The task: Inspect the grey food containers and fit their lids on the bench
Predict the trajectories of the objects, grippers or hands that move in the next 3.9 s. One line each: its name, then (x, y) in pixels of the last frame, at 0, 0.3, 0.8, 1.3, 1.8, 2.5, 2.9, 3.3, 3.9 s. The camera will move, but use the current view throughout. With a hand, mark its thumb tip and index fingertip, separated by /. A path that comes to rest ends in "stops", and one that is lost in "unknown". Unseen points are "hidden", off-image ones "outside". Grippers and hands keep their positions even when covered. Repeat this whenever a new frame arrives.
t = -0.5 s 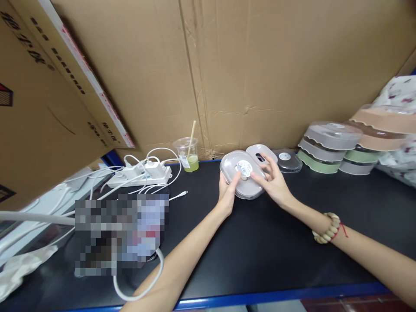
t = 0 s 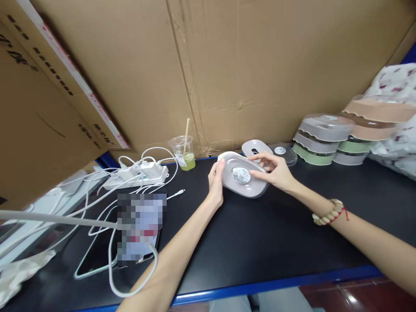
grey container with clear lid: (243, 174) (248, 173) (244, 168) (238, 168) (324, 104) (335, 113) (340, 114) stops
cream oval dish piece: (225, 156) (225, 156) (225, 156) (225, 156) (225, 156) (225, 156) (225, 156) (228, 164) (218, 164)
left hand: (225, 157)/(227, 161) (245, 169)/(231, 168) (234, 161)/(229, 164) (219, 159)/(230, 158) (219, 166)/(231, 165) (232, 169)/(235, 171) (241, 168)/(232, 161) (235, 169)/(235, 173) (213, 171)/(202, 165)
right hand: (248, 174)/(247, 163) (250, 169)/(252, 156) (253, 162)/(252, 152) (249, 185)/(241, 165) (327, 115)/(337, 101) (333, 121)/(352, 103) (309, 132)/(304, 119) (261, 169)/(256, 160) (263, 168)/(258, 159)

